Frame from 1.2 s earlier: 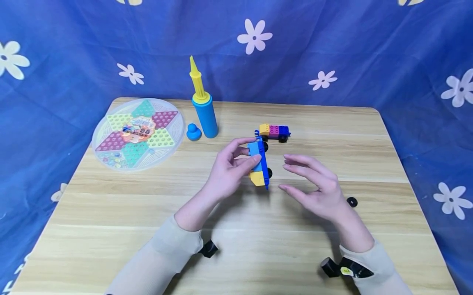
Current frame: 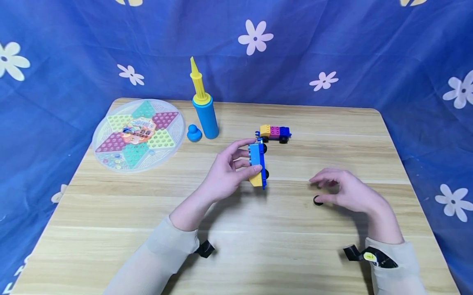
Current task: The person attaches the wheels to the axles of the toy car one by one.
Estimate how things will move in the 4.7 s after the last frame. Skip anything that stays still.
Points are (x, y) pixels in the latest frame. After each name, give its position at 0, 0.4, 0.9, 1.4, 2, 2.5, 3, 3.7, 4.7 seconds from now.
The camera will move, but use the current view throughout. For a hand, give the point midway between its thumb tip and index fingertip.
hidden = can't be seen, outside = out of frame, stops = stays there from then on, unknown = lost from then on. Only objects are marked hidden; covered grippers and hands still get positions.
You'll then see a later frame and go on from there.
blue and yellow block toy car: (258, 164) (258, 163) (260, 163) (261, 160) (264, 160) stops
black toy wheel: (318, 200) (318, 200) (312, 179) (299, 171) (284, 173) (276, 175) (279, 174) (277, 175) (275, 177)
left hand: (246, 154) (245, 152) (248, 152) (249, 148) (253, 147) (254, 146) stops
right hand: (302, 192) (304, 202) (299, 182) (285, 175) (268, 175) (260, 179) (262, 177) (260, 178) (258, 182)

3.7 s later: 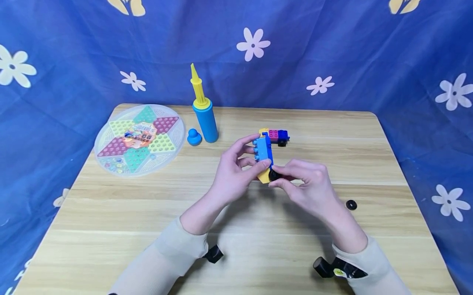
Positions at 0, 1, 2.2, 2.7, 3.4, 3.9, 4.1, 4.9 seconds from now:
blue and yellow block toy car: (264, 159) (266, 162) (258, 166) (255, 166) (252, 167) (254, 168) (256, 169) (264, 170)
black toy wheel: (274, 175) (273, 177) (266, 182) (262, 181) (259, 181) (261, 185) (262, 185) (271, 188)
black toy wheel: (351, 205) (351, 205) (351, 205) (351, 205) (352, 202) (342, 173) (337, 166) (296, 160)
left hand: (253, 149) (254, 151) (247, 155) (244, 155) (240, 153) (243, 155) (244, 156) (253, 157)
right hand: (259, 178) (257, 182) (287, 177) (314, 179) (337, 205) (327, 176) (322, 168) (279, 160)

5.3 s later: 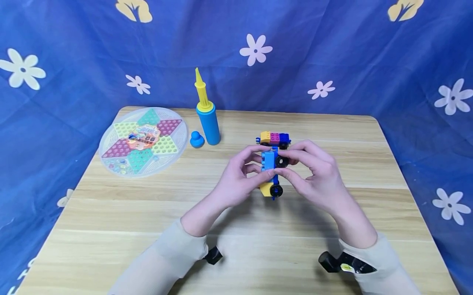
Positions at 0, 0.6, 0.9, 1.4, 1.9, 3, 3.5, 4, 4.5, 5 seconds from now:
blue and yellow block toy car: (270, 173) (272, 175) (270, 176) (271, 178) (267, 182) (267, 176) (269, 173) (269, 175) (267, 174) (273, 174)
black toy wheel: (276, 191) (278, 193) (277, 194) (276, 197) (274, 202) (269, 194) (265, 190) (260, 185) (255, 181) hidden
black toy wheel: (282, 161) (281, 166) (280, 167) (278, 169) (274, 170) (276, 174) (279, 179) (280, 180) stops
left hand: (260, 161) (263, 165) (262, 167) (261, 170) (258, 171) (256, 169) (260, 172) (260, 176) (258, 175) (253, 175)
right hand: (266, 164) (266, 167) (266, 168) (266, 170) (259, 172) (264, 176) (266, 173) (259, 177) (263, 178) (276, 178)

